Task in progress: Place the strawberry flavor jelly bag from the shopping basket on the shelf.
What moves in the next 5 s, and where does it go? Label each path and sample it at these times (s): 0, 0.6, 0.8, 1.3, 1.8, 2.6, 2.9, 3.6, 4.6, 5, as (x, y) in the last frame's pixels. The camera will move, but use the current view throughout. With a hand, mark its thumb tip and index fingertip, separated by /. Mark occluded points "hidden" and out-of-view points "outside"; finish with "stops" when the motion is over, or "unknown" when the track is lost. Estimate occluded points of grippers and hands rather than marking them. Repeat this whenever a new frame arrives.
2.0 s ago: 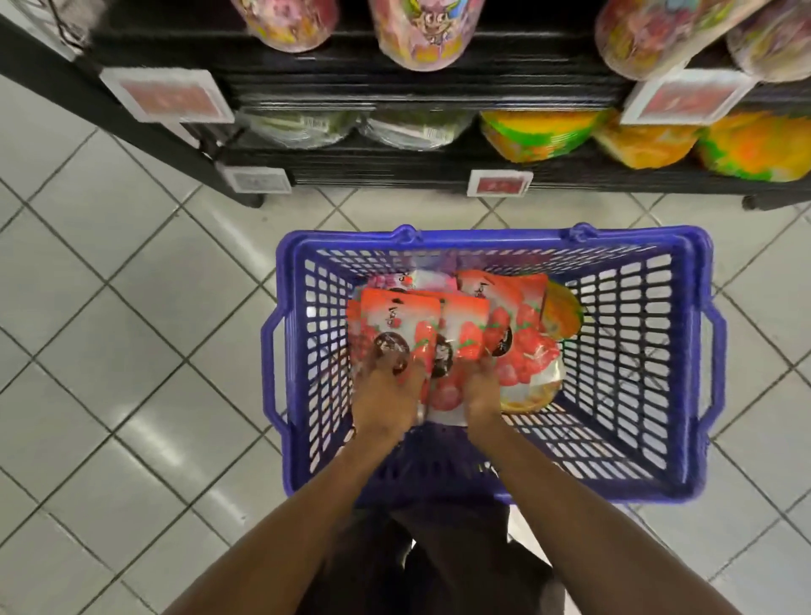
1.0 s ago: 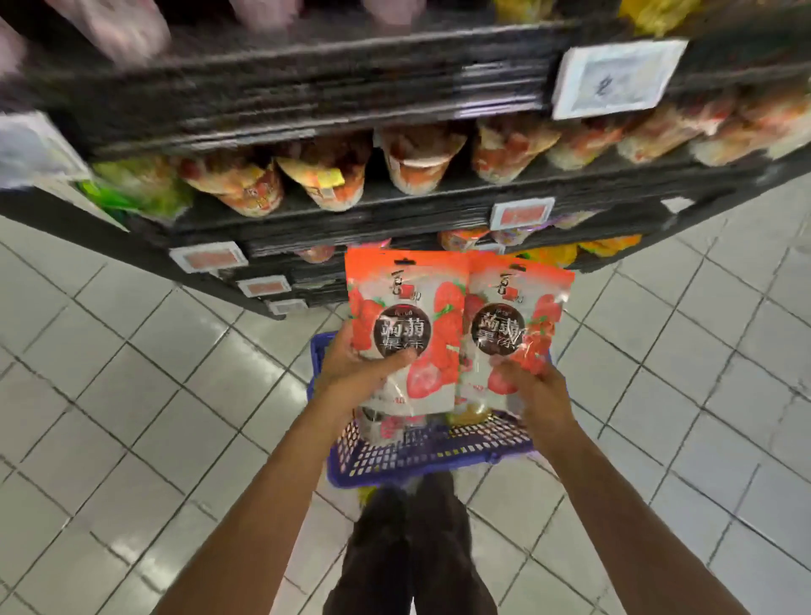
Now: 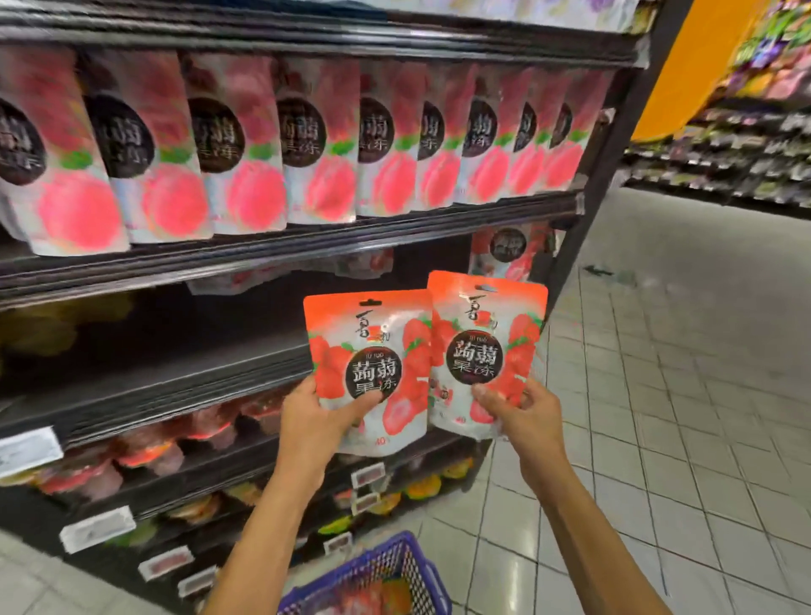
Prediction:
strawberry jelly bag: (483, 355) (491, 288) (488, 273) (480, 262) (469, 260) (482, 258) stops
strawberry jelly bag: (373, 370) (434, 323) (438, 319) (428, 316) (431, 314) (442, 305) (442, 294) (429, 270) stops
left hand: (379, 396)/(361, 383) (444, 343)/(422, 337) (447, 339)/(428, 331) (440, 333)/(417, 329) (444, 332)/(417, 327) (452, 320)/(428, 314) (448, 310)/(412, 297) (437, 318)/(425, 295) (374, 401)/(385, 391) (332, 583)/(338, 583)
right hand: (472, 390)/(485, 373) (490, 310)/(495, 296) (488, 288)/(493, 279) (482, 287)/(488, 273) (472, 294)/(480, 276) (478, 299)/(476, 293) (455, 316)/(457, 300) (457, 299)/(453, 284) (425, 368)/(427, 352) (381, 558)/(380, 555)

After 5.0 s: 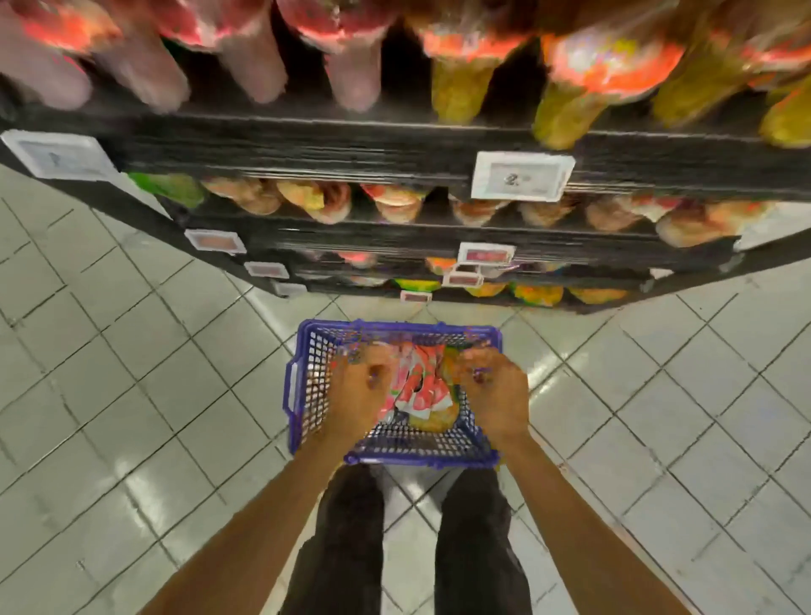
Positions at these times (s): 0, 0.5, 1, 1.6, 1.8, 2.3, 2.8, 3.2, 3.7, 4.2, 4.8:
strawberry jelly bag: (426, 378) (426, 378) (428, 377) (433, 379) (435, 380) (459, 377) (475, 377) (566, 320) outside hidden hidden
strawberry jelly bag: hidden (405, 360) (411, 364) (412, 365) (407, 368) (435, 373) (439, 374) (480, 313) outside hidden hidden
left hand: (389, 368)/(397, 369) (389, 387)/(392, 383) (409, 388)/(411, 374) (412, 389)/(416, 385) (409, 375)/(408, 379) (438, 376)/(416, 361) (433, 383)/(417, 369) (466, 339)/(451, 297) unknown
right hand: (461, 372)/(462, 369) (430, 389)/(433, 394) (427, 388)/(430, 396) (439, 378)/(442, 377) (446, 377)/(447, 378) (457, 373)/(453, 368) (468, 374)/(455, 370) (542, 329)/(521, 330) outside unknown

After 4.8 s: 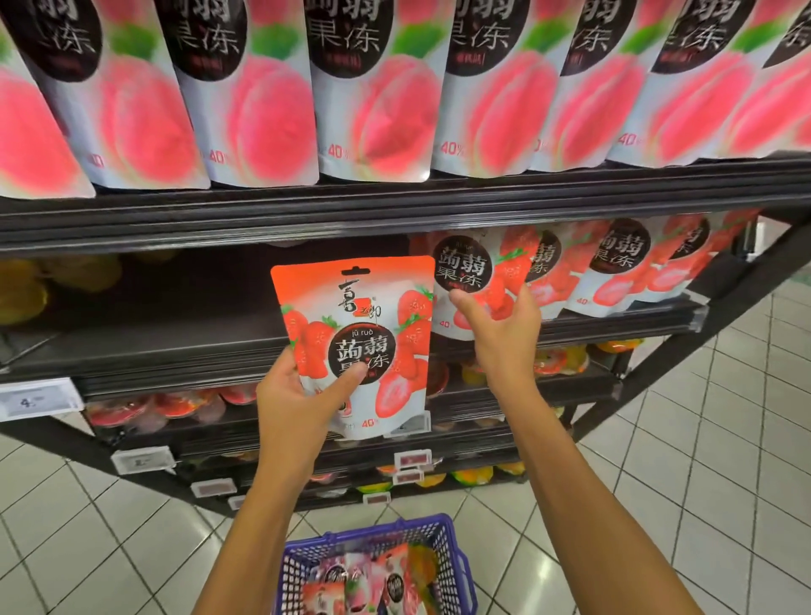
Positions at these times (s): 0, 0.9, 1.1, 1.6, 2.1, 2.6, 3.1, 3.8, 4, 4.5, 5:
strawberry jelly bag: (474, 273) (458, 270) (462, 268) (477, 270) stops
strawberry jelly bag: (360, 347) (363, 341) (372, 337) (389, 334) (382, 280) (388, 279) (390, 276) (401, 276) stops
left hand: (361, 369)/(342, 344) (367, 364)/(347, 339) (377, 362)/(355, 338) (392, 354)/(363, 324) (374, 328)/(357, 292) (378, 342)/(366, 296) (376, 352)/(374, 291) (375, 352)/(370, 297) (362, 369)/(362, 322) (310, 539)/(321, 530) outside
right hand: (451, 288)/(478, 276) (450, 304)/(478, 280) (462, 312)/(479, 290) (425, 357)/(431, 337) (417, 287)/(424, 274) (428, 315)/(434, 298) (430, 313)/(436, 299) (439, 319)/(448, 298) (441, 333)/(448, 316) (391, 498)/(387, 493) (410, 585)/(402, 574)

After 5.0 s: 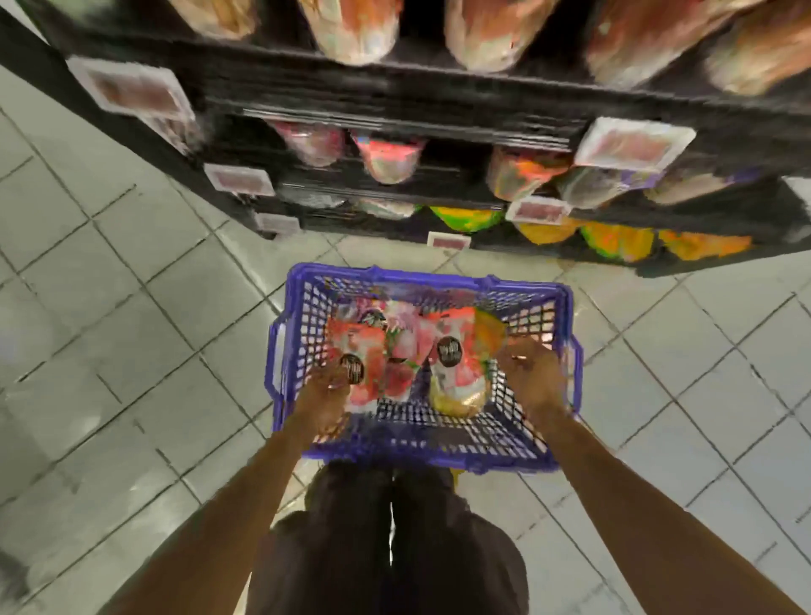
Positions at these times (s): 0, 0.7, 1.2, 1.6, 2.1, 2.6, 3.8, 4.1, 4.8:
strawberry jelly bag: (454, 353) (454, 357) (491, 339) hidden hidden hidden hidden hidden hidden
strawberry jelly bag: (355, 365) (378, 360) (371, 359) hidden hidden hidden hidden hidden hidden
left hand: (340, 394)/(343, 384) (371, 378)/(353, 380) (379, 357)/(380, 353) unknown
right hand: (499, 367)/(496, 352) (446, 373)/(469, 350) (492, 371)/(487, 364) unknown

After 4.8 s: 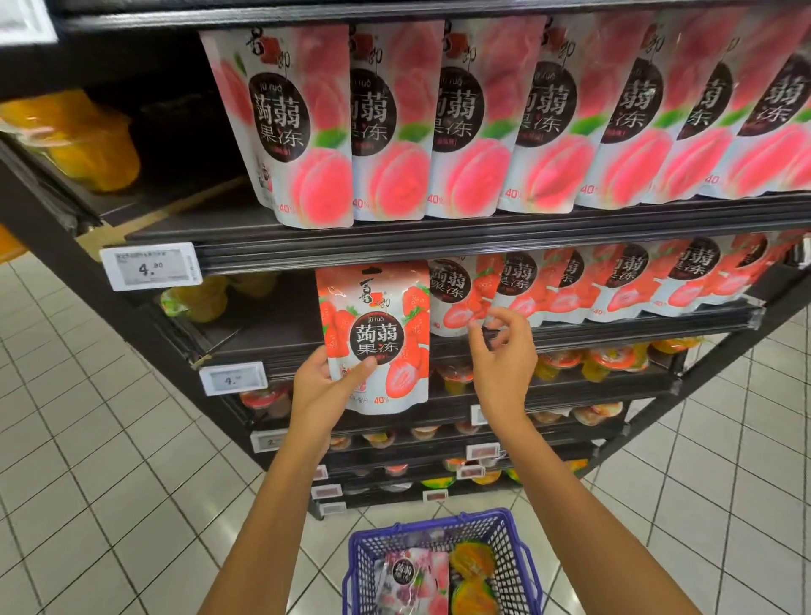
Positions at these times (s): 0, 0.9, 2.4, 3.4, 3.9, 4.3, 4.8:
strawberry jelly bag: (375, 337) (394, 297) (452, 292) stops
pink peach jelly bag: (437, 583) (437, 583) (437, 583) (437, 583) (439, 587) (452, 591) (450, 576)
purple grape jelly bag: (404, 580) (404, 580) (404, 580) (404, 580) (409, 582) (422, 599) (422, 599)
left hand: (373, 360)/(360, 343) (391, 342)/(371, 300) (398, 424)/(405, 405) (403, 590)/(388, 584) outside/(403, 593) (394, 574)/(392, 549) (407, 593)/(387, 573)
right hand: (473, 321)/(482, 312) (414, 318)/(424, 303) (459, 416)/(453, 411) (445, 592)/(446, 594) (443, 603)/(444, 611) (471, 585)/(475, 585) (452, 583)/(459, 583)

